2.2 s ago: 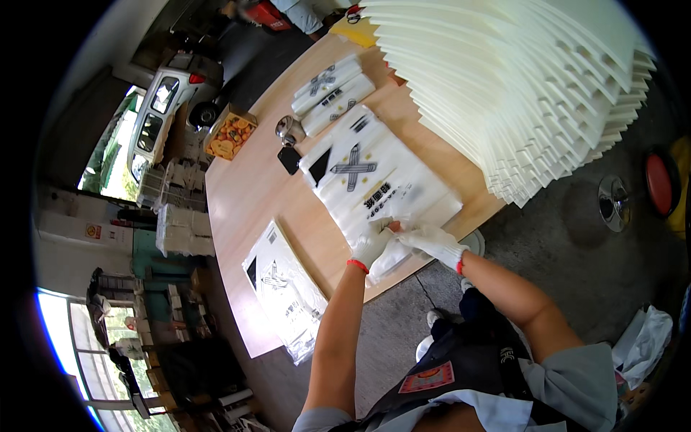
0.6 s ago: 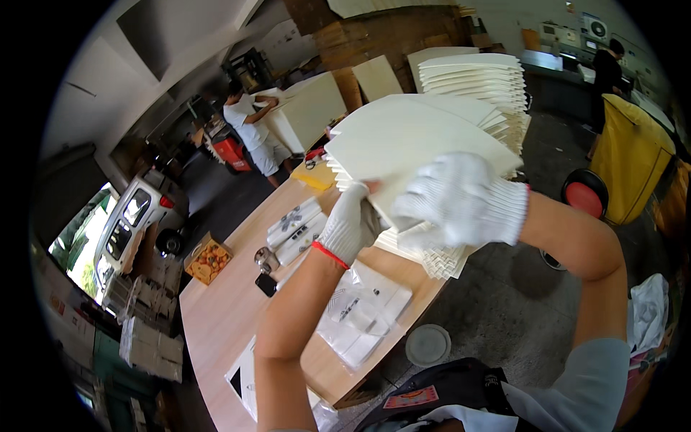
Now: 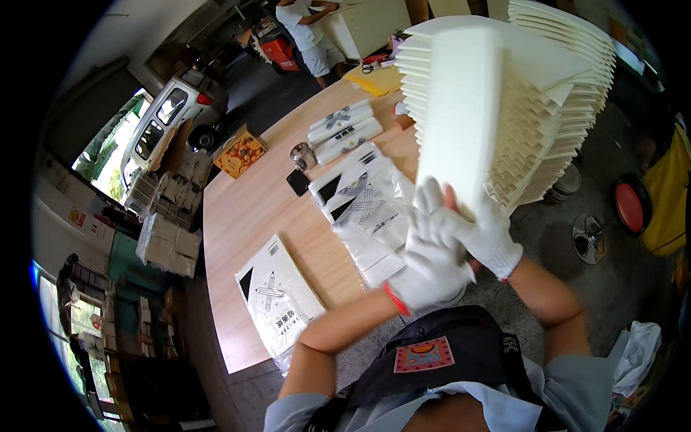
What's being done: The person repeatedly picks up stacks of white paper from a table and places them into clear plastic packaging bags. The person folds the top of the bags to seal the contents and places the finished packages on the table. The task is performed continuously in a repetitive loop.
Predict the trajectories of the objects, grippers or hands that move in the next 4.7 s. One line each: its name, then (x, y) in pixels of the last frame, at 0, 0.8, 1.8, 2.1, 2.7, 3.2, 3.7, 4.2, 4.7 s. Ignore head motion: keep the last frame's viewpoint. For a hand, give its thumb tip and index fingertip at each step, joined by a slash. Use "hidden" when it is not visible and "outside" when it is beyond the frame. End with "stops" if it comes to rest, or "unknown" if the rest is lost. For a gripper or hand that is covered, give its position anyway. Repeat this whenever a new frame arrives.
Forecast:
clear printed plastic bag: (367, 205) (386, 215) (378, 230) (393, 274) (404, 264) (359, 270) (277, 293) (283, 295) (283, 295)
stack of white paper: (459, 124) (425, 249) (393, 266) (392, 274) (403, 262) (360, 268) (275, 288) (282, 291) (282, 291)
left hand: (462, 248)/(458, 206) (424, 293)/(430, 290) (362, 290)/(356, 292) (379, 359)/(374, 359) (385, 331)/(386, 333) (352, 319)/(337, 305) (293, 339)/(273, 330) (372, 261)/(370, 253) (393, 229)/(395, 234)
right hand: (446, 206)/(448, 182) (432, 251)/(435, 252) (439, 263)/(434, 239) (464, 327)/(456, 301) (480, 265)/(471, 265) (430, 293)/(424, 297) (325, 316)/(331, 311) (390, 309)/(390, 310) (408, 242)/(407, 250)

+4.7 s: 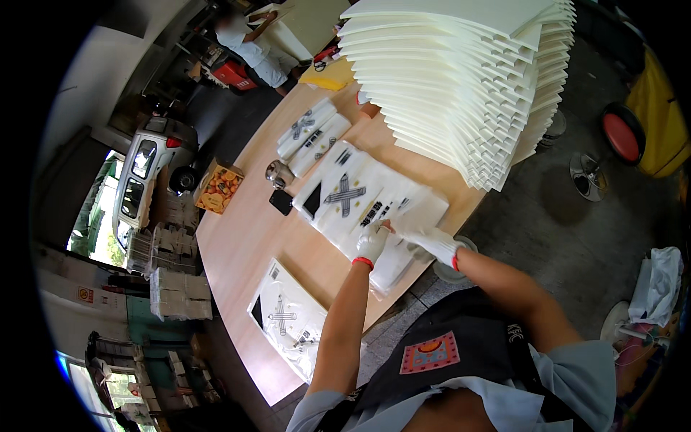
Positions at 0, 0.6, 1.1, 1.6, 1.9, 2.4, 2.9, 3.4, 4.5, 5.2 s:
clear printed plastic bag: (365, 211) (358, 202) (369, 222) (369, 222) (369, 222) (369, 222) (328, 214) (344, 229) (361, 254) (273, 298)
stack of white paper: (453, 11) (453, 11) (453, 11) outside (450, 97) (449, 156) (433, 236) (399, 230) (358, 251) (273, 293)
left hand: (388, 224)/(391, 228) (355, 198)/(353, 185) (342, 177)/(325, 151) (412, 35)/(445, 52) (337, 115)/(357, 109) (431, 227)/(391, 185) (375, 232)/(378, 219) (450, 254)/(470, 236) (402, 331)/(394, 331) (320, 356)/(327, 351)
right hand: (407, 235)/(407, 242) (369, 220)/(368, 216) (466, 136)/(460, 122) (480, 35)/(474, 17) (531, 57)/(526, 28) (471, 214)/(472, 196) (451, 237)/(457, 233) (418, 247)/(412, 238) (478, 272)/(488, 272) (384, 302)/(380, 305)

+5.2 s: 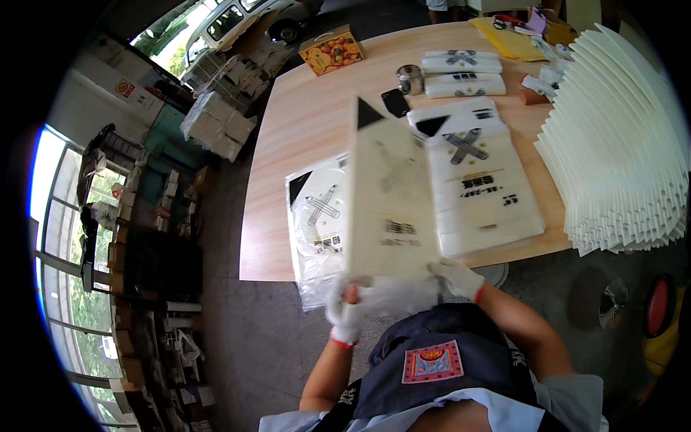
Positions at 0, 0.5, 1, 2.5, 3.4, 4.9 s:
clear printed plastic bag: (394, 203) (327, 216) (381, 231) stops
stack of white paper: (394, 197) (327, 210) (373, 224) stops
clear printed plastic bag: (478, 173) (478, 173) (504, 176) (510, 164) (541, 229) (501, 176)
stack of white paper: (648, 92) (648, 92) (648, 92) (648, 92) (647, 81) (497, 241)
left hand: (349, 279)/(358, 278) (299, 285)/(287, 283) (487, 222)/(481, 206) (488, 164)/(505, 153) (654, 117)/(652, 137) (504, 264)/(510, 258)
right hand: (429, 264)/(421, 264) (366, 267)/(372, 266) (440, 286)/(437, 284) (475, 180)/(477, 166) unknown

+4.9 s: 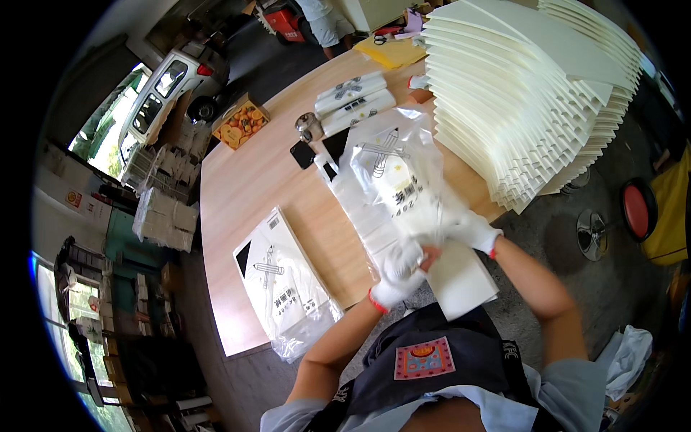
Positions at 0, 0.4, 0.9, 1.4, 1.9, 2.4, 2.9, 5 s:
clear printed plastic bag: (402, 181) (389, 184) (397, 211) (405, 246) (404, 231) (262, 271) (279, 281) (279, 281)
stack of white paper: (434, 238) (417, 219) (410, 256) (405, 245) (403, 225) (261, 268) (276, 275) (276, 275)
stack of white paper: (534, 38) (534, 38) (534, 38) (534, 38) (534, 38) (534, 38) (534, 38) (576, 32)
left hand: (431, 256)/(433, 249) (425, 234)/(425, 229) (362, 276)/(359, 282) (394, 330)/(388, 331) (381, 299)/(382, 303) (247, 341)/(249, 338) (342, 272)/(335, 261) (439, 112)/(430, 87)
right hand: (437, 232)/(442, 233) (423, 259)/(423, 232) (453, 244)/(462, 244) (467, 305)/(474, 305) (473, 251)/(477, 252) (320, 288)/(320, 292) (359, 333)/(358, 333) (563, 73)/(570, 71)

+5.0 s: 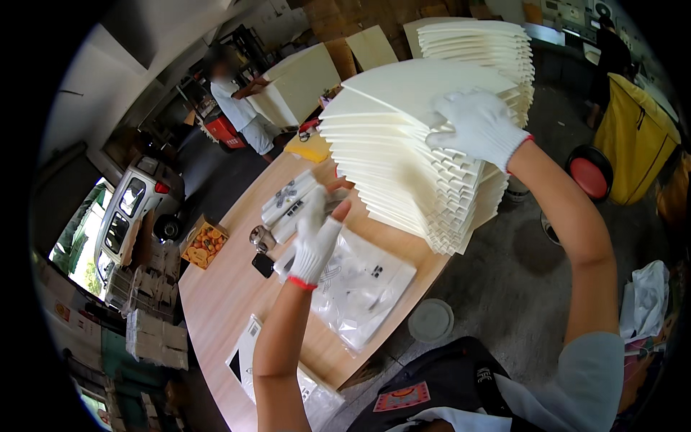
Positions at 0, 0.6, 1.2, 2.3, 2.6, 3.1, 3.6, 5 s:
clear printed plastic bag: (348, 283) (348, 283) (334, 278) (342, 297) (356, 310) (359, 322) (353, 315) (261, 362)
stack of white paper: (421, 86) (405, 175) (407, 274) (363, 312) (363, 328) (347, 325) (342, 314) (260, 359)
clear printed plastic bag: hidden hidden hidden hidden hidden (326, 256) (326, 256) (345, 274)
left hand: (346, 207)/(335, 186) (331, 196)/(338, 189) (362, 300)/(329, 286) (387, 326)/(387, 315) (375, 367)/(368, 364) (381, 388)/(372, 390) (364, 374)/(366, 374) (373, 291)/(374, 294)
right hand: (437, 123)/(446, 115) (480, 140)/(474, 122) (447, 299)/(450, 286) (400, 325)/(395, 310) (425, 308)/(432, 304) (438, 342)/(450, 340) (427, 313)/(426, 317) (391, 319)/(389, 324)

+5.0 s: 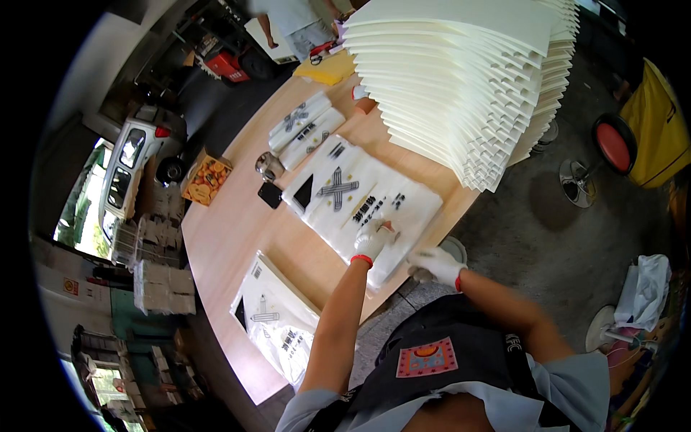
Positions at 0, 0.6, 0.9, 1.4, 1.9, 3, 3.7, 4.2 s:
clear printed plastic bag: (360, 205) (352, 211) (361, 204) (386, 222) (386, 222) (329, 220) (351, 202) (354, 234)
stack of white paper: (464, 16) (464, 16) (464, 16) (459, 10) (464, 90) (414, 242) (414, 223) (402, 229)
left hand: (390, 225)/(390, 228) (351, 195)/(352, 193) (356, 202)/(355, 192) (402, 128)/(390, 106) (385, 91)/(397, 88) (359, 238)/(362, 211) (420, 286)/(424, 278) (427, 253)/(432, 239)
right hand: (409, 257)/(406, 262) (378, 221)/(385, 229) (362, 230)/(354, 222) (543, 61)/(539, 46) (548, 101)/(545, 50) (453, 266)/(462, 256) (433, 227)/(422, 227) (419, 264)/(414, 251)

